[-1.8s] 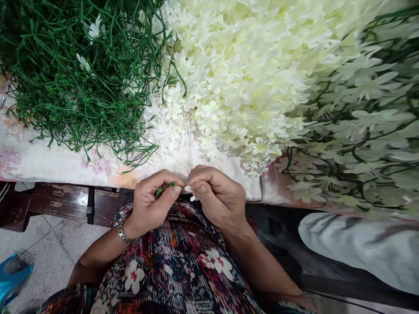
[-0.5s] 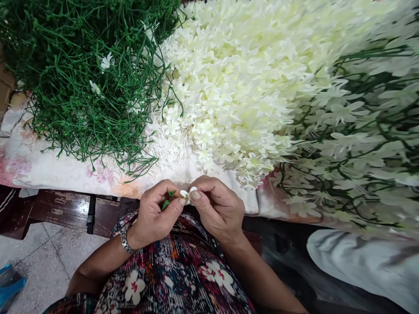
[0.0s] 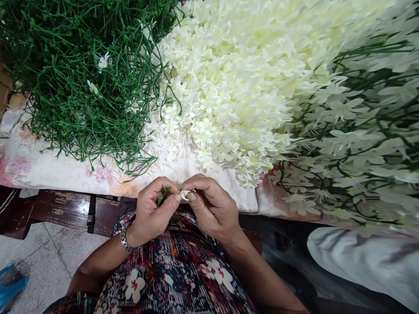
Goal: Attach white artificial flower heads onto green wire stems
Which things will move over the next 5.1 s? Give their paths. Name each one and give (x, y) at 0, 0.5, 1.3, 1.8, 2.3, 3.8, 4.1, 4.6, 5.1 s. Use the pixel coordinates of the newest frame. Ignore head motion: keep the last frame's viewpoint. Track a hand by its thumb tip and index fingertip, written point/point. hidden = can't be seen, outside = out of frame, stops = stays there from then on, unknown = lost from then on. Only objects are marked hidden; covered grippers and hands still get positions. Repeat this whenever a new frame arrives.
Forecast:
green wire stem: (162, 195) (162, 196) (166, 203) (164, 200) (170, 200) (145, 179) (144, 175) (160, 192) (161, 193)
white flower head: (185, 194) (185, 193) (189, 199) (195, 198) hidden (170, 177) (170, 174) (182, 185) (183, 184)
white plastic stamen: hidden hidden hidden hidden hidden hidden (198, 167) (187, 185) (187, 183)
left hand: (180, 195)/(178, 199) (179, 196)/(179, 199) (180, 201)/(185, 203) (174, 199)/(183, 197) (185, 201)/(190, 196) (162, 181)/(159, 183) (164, 176)/(162, 179) (175, 190)/(179, 192) (179, 193)/(182, 196)
right hand: (188, 197)/(184, 193) (189, 196)/(185, 192) (187, 203)/(186, 199) (195, 200)/(194, 200) unknown

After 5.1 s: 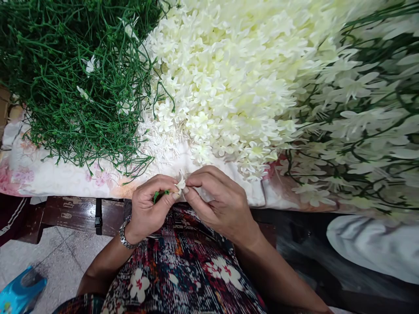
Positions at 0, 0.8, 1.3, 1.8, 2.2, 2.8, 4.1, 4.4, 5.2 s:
green wire stem: (159, 194) (169, 199) (177, 211) (184, 214) (185, 213) (166, 197) (184, 199) (186, 199) (162, 196)
white flower head: (181, 184) (195, 196) (196, 209) (195, 204) (195, 206) (188, 194) (194, 194) (194, 193) (186, 190)
white plastic stamen: (185, 182) (203, 194) hidden hidden hidden (196, 195) hidden hidden (195, 192)
left hand: (177, 193)/(180, 196) (182, 197)/(192, 197) (177, 203)/(195, 198) (173, 206)/(185, 208) (175, 208)/(181, 216) (182, 194)/(184, 206) (184, 198)/(189, 207) (185, 198)/(187, 208) (182, 193)/(186, 200)
right hand: (188, 190)/(186, 189) (200, 196)/(196, 193) (201, 205)/(199, 209) (197, 203)/(199, 207) (195, 203)/(199, 207) (200, 202)/(196, 192) (197, 197)/(195, 196) (196, 197)/(194, 195) (202, 201)/(198, 190)

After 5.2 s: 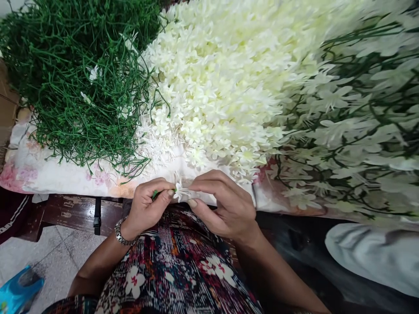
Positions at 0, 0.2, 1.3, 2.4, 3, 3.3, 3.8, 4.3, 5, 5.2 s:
green wire stem: (156, 194) (155, 195) (165, 192) (157, 196) (163, 194) (164, 185) (163, 194) (171, 194) (162, 197) (159, 201)
white flower head: (179, 189) (178, 188) (177, 186) (177, 191) (183, 188) (187, 189) (173, 230) (181, 226) (177, 224) (176, 227)
white plastic stamen: (187, 192) (186, 191) hidden hidden hidden hidden (178, 238) (188, 233) (184, 233) (182, 236)
left hand: (175, 192)/(178, 199) (173, 192)/(179, 195) (174, 190)/(179, 196) (173, 194)/(179, 198) (174, 191)/(180, 187) (161, 183)/(166, 179) (175, 184)/(177, 170) (175, 193)/(178, 188) (166, 185)/(163, 185) (164, 186)/(161, 186)
right hand: (192, 200)/(189, 189) (191, 199)/(187, 187) (183, 189)/(179, 190) (184, 197)/(182, 195) (189, 191)/(185, 190) (191, 193)/(189, 192) (194, 205)/(188, 196) (182, 193)/(178, 192) (201, 159)/(199, 160) (205, 164)/(201, 161)

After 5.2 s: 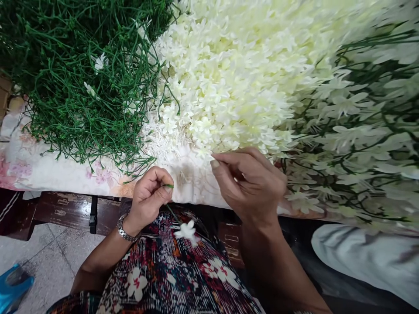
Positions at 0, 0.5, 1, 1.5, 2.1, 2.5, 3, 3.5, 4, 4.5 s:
green wire stem: (167, 202) (170, 208) (157, 207) (160, 207) (171, 205) (166, 206) (165, 210) (169, 210) (180, 220) (179, 214)
white flower head: (187, 231) (173, 235) (161, 234) (165, 235) (176, 237) (174, 240) (172, 241) (175, 243) (188, 248) (191, 243)
white flower head: (206, 153) (190, 177) (169, 173) (170, 173) (182, 182) (184, 184) (180, 187) (187, 188) (192, 192) (201, 190)
white plastic stamen: (193, 241) (175, 244) (163, 245) (167, 245) (179, 247) (177, 250) (174, 251) (178, 254) (192, 259) (198, 254)
white plastic stamen: hidden hidden hidden (191, 182) (186, 183) (186, 187) (184, 192) hidden hidden hidden
left hand: (173, 188)/(169, 187) (191, 179)/(187, 179) (164, 176)/(161, 178) (166, 175)/(163, 181) (178, 187)/(181, 189) (178, 189)/(180, 186) (175, 183)/(175, 184) (183, 186)/(182, 186) (194, 192)/(195, 191) (189, 189)/(188, 188)
right hand: (216, 165)/(212, 162) (198, 178)/(194, 177) (207, 171)/(203, 167) (197, 185)/(195, 187) (190, 183)/(188, 187) (189, 188)/(187, 190) (184, 200)/(183, 190) (193, 192)/(189, 188) (198, 195)/(195, 195) (205, 191)/(206, 192)

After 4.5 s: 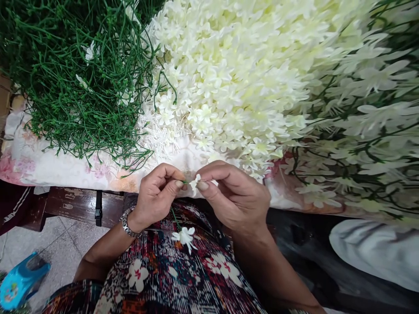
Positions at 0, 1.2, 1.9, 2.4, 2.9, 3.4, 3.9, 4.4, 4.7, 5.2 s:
green wire stem: (174, 208) (182, 186) (180, 182) (181, 183) (183, 183) (181, 181) (179, 177) (162, 202) (157, 206) (159, 208)
white flower head: (185, 236) (193, 221) (189, 216) (188, 212) (194, 225) (176, 230) (183, 226) (164, 226) (158, 230) (161, 233)
white flower head: (195, 183) (189, 188) (187, 186) (186, 184) (188, 186) (189, 181) (184, 180) (181, 177) (182, 174) (184, 177)
white plastic stamen: (191, 247) (201, 227) (195, 220) (194, 216) (202, 230) (180, 240) (189, 234) hidden hidden hidden
white plastic stamen: hidden hidden hidden hidden hidden (196, 183) (191, 180) (186, 181) (187, 178) hidden
left hand: (184, 182)/(183, 182) (178, 184)/(184, 186) (178, 182)/(185, 185) (179, 181)/(183, 186) (180, 183)/(186, 184) (180, 182)/(184, 184) (179, 178)/(182, 183) (177, 176)/(176, 180) (180, 176)/(176, 181) (182, 181)/(180, 186)
right hand: (201, 184)/(201, 185) (193, 189)/(191, 187) (189, 188)/(188, 185) (187, 185)/(185, 183) (192, 186)/(190, 182) (195, 185)/(193, 183) (188, 181)/(188, 182) (192, 183)/(191, 171) (201, 184)/(198, 171) (194, 184)/(189, 182)

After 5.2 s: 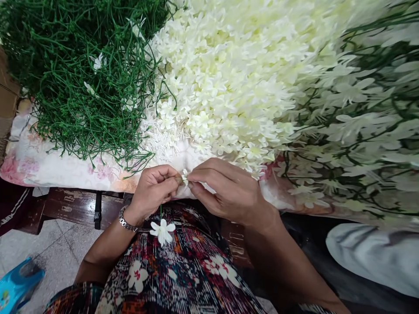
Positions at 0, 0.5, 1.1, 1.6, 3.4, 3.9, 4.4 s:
green wire stem: (161, 207) (166, 205) (170, 201) (178, 186) hidden hidden hidden
white flower head: (162, 231) (167, 230) (172, 224) (197, 204) hidden hidden hidden
left hand: (183, 182)/(181, 186) (183, 179)/(182, 184) (181, 177)/(181, 182) (182, 178)/(182, 182) (168, 178)/(176, 173) (139, 176)/(146, 166) (138, 167)/(145, 165)

